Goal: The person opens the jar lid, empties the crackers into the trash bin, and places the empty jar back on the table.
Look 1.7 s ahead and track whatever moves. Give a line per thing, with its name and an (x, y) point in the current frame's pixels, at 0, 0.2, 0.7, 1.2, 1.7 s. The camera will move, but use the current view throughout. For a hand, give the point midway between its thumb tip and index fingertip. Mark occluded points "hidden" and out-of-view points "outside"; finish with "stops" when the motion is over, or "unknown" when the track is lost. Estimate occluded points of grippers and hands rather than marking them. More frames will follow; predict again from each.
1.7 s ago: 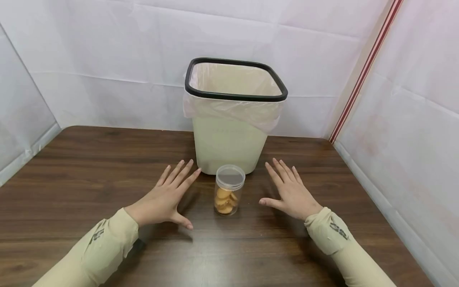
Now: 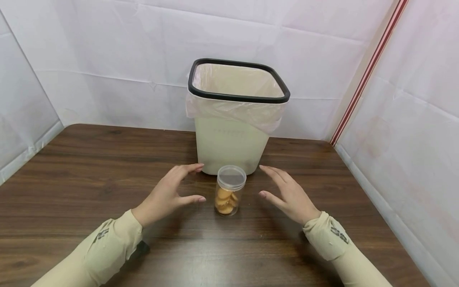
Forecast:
left hand: (200, 181) (201, 181) (211, 179) (216, 179) (222, 183)
right hand: (254, 177) (254, 177) (254, 172) (247, 168) (241, 167)

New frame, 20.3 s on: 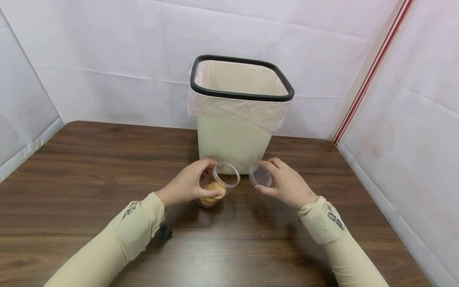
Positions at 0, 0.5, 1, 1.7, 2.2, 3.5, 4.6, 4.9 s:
clear round jar lid: (260, 176) (265, 177) (267, 177) (271, 180) (273, 183) (277, 185) stops
left hand: (217, 179) (214, 177) (212, 177) (208, 176) (207, 177) unknown
right hand: (251, 172) (254, 173) (257, 174) (261, 177) (263, 180) (267, 183) stops

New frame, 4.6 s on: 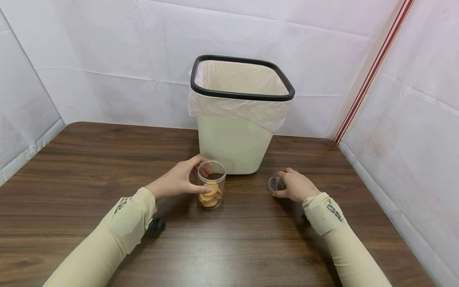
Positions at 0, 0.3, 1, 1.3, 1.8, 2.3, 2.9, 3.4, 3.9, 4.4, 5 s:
right hand: (267, 183) (267, 183) (267, 183) (267, 183) (267, 183) (267, 182) (266, 175) (269, 163) (275, 153) (278, 145) (280, 134)

